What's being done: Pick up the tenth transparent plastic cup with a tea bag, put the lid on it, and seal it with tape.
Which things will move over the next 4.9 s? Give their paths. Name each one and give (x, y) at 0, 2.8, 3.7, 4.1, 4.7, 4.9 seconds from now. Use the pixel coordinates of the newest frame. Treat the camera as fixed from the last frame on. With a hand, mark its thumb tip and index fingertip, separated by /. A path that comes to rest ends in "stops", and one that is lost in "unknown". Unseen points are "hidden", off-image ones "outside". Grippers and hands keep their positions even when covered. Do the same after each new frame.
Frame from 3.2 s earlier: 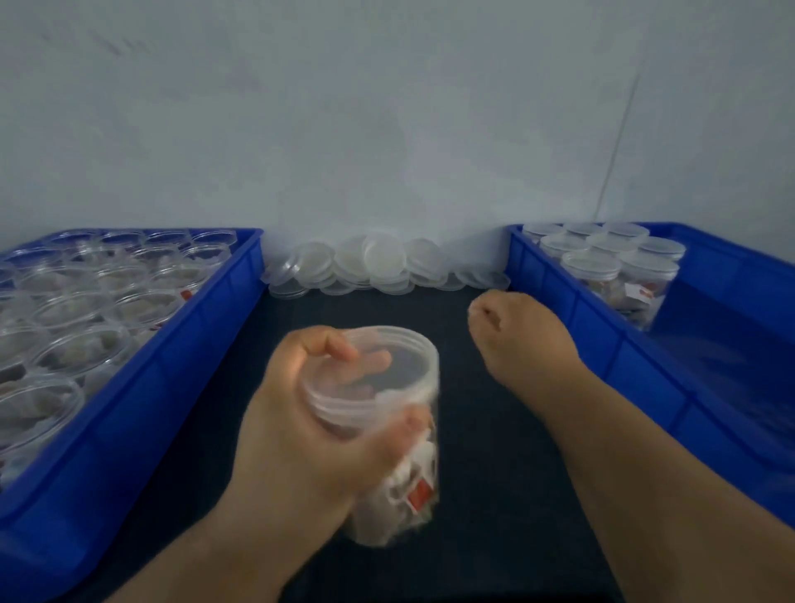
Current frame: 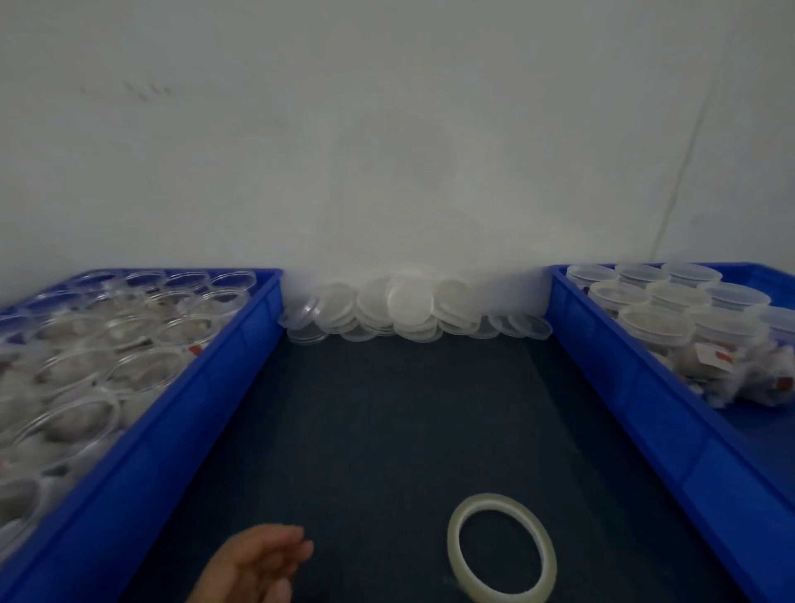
clear plastic cup with tea bags: hidden (420, 461) hidden hidden hidden (398, 497)
translucent plastic lid: (530, 326) (530, 326) hidden hidden hidden (438, 443)
roll of clear tape: (502, 551) (498, 547) hidden hidden (490, 571) (490, 571)

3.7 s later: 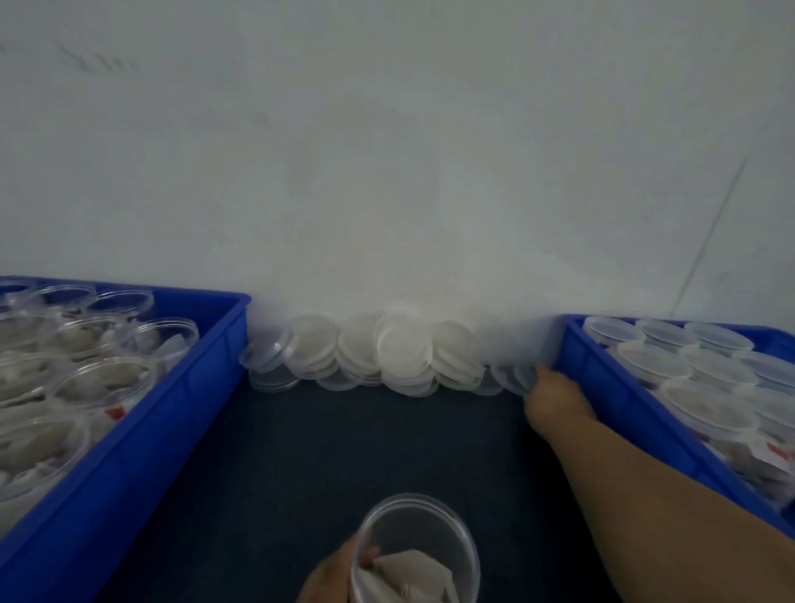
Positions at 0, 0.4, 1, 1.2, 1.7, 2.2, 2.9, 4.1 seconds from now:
translucent plastic lid: hidden hidden hidden (441, 586) outside outside outside outside

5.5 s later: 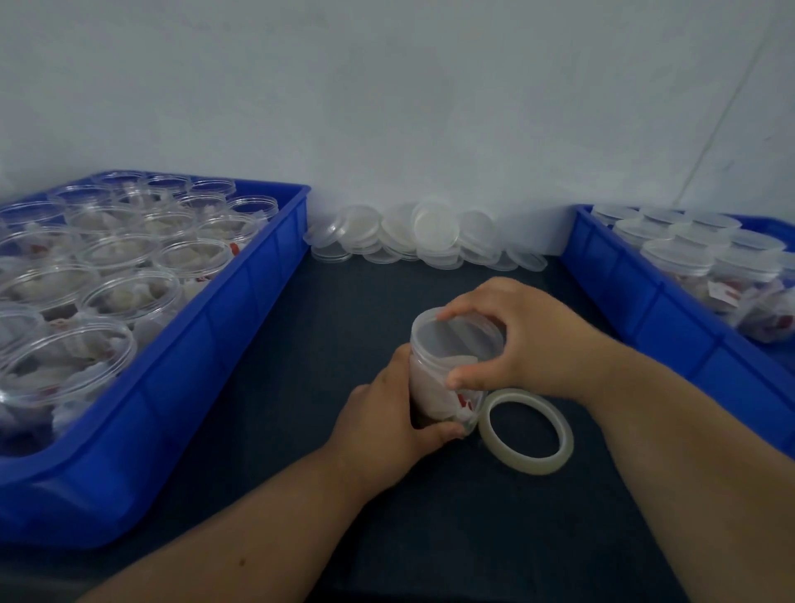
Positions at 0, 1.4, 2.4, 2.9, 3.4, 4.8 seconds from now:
clear plastic cup with tea bags: (450, 377) (459, 385) (459, 385) (459, 385) (459, 385) (458, 408)
roll of clear tape: (525, 430) (626, 392) (595, 463) (582, 517) (573, 525) (609, 440)
left hand: (471, 434)/(438, 352) (454, 375)/(422, 293) (518, 480)/(505, 478) (528, 519)/(534, 520) (512, 477)/(512, 459) (510, 423)/(440, 314)
right hand: (445, 387)/(434, 316) (574, 399)/(584, 422) (517, 471)/(510, 372) (510, 502)/(479, 468) (540, 487)/(491, 478) (537, 380)/(528, 388)

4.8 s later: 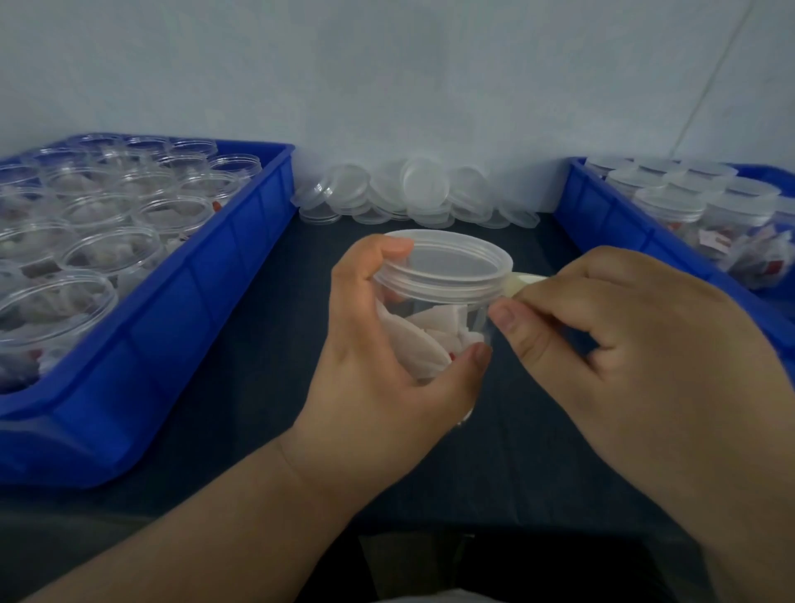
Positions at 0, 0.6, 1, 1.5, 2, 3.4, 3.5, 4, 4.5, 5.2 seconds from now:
clear plastic cup with tea bags: (434, 336) (437, 353) (434, 364) (429, 369) (441, 377) (454, 406) (457, 405) (457, 408) (457, 408) (439, 400)
translucent plastic lid: (441, 261) (446, 276) (442, 281) (435, 282) (447, 293) (460, 300) (462, 299) (464, 307) (463, 301) (446, 312)
roll of clear tape: (547, 298) (543, 299) (540, 303) (538, 306) (542, 305) (589, 322) (589, 320) (579, 330) (623, 323) (589, 350)
left hand: (485, 349)/(412, 239) (513, 342)/(418, 246) (476, 304)/(416, 254) (473, 311)/(408, 254) (496, 334)/(418, 260) (438, 317)/(425, 281) (468, 323)/(435, 289) (477, 331)/(495, 316) (465, 331)/(449, 288) (494, 358)/(416, 265)
right hand: (507, 297)/(504, 315) (500, 301)/(499, 327) (506, 304)/(513, 336) (509, 316)/(523, 343) (508, 324)/(518, 331) (541, 298)/(526, 281) (542, 296)/(520, 267) (524, 301)/(515, 266) (568, 309)/(546, 240) (519, 314)/(500, 261)

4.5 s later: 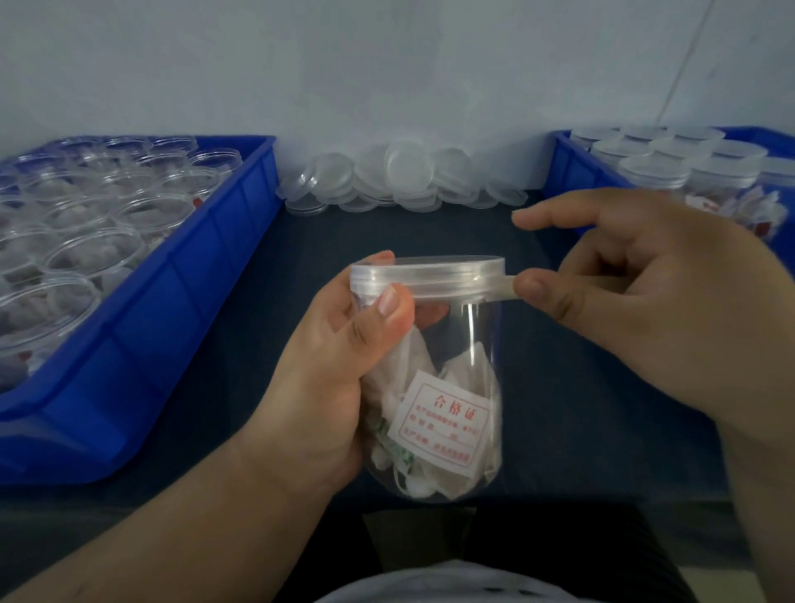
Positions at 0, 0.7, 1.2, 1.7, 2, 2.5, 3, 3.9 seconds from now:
clear plastic cup with tea bags: (431, 382) (415, 375) (429, 400) (434, 370) (419, 379) (438, 390) (427, 370) (443, 375)
translucent plastic lid: (427, 275) (413, 287) (422, 293) (426, 279) (412, 285) (435, 280) (430, 273) (430, 271)
roll of clear tape: (584, 286) (556, 316) (567, 290) (541, 279) (566, 292) (582, 274) (560, 290) (560, 271)
left hand: (422, 302)/(422, 266) (453, 327)/(389, 246) (440, 307)/(459, 309) (463, 334)/(406, 253) (433, 309)/(402, 264) (431, 314)/(455, 282) (445, 308)/(458, 262) (425, 291)/(448, 260)
right hand: (528, 275)/(509, 210) (482, 283)/(469, 235) (514, 287)/(499, 216) (475, 268)/(488, 208) (521, 287)/(477, 219) (525, 276)/(501, 208) (505, 296)/(503, 245) (517, 257)/(514, 247)

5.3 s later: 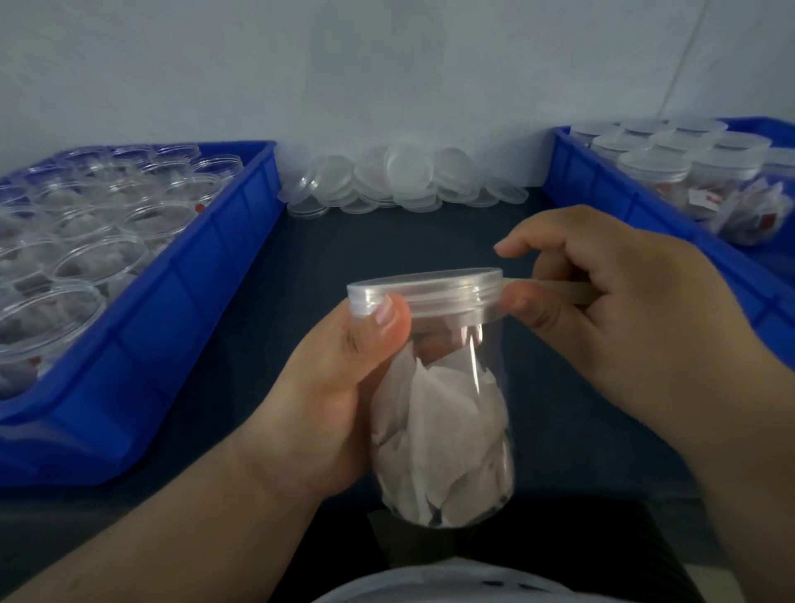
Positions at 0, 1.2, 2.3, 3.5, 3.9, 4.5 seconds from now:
clear plastic cup with tea bags: (436, 402) (431, 410) (428, 406) (417, 410) (414, 415) (398, 342)
translucent plastic lid: (425, 291) (424, 299) (419, 305) (416, 329) (414, 337) (392, 272)
roll of clear tape: (555, 292) (553, 300) (548, 299) (513, 352) (513, 369) (507, 265)
left hand: (429, 307)/(478, 301) (407, 303)/(439, 300) (438, 328)/(409, 297) (486, 389)/(413, 308) (465, 375)/(408, 321) (471, 347)/(407, 262)
right hand: (500, 275)/(492, 242) (496, 288)/(478, 257) (481, 289)/(508, 297) (481, 345)/(475, 337) (479, 361)/(459, 354) (479, 252)/(490, 260)

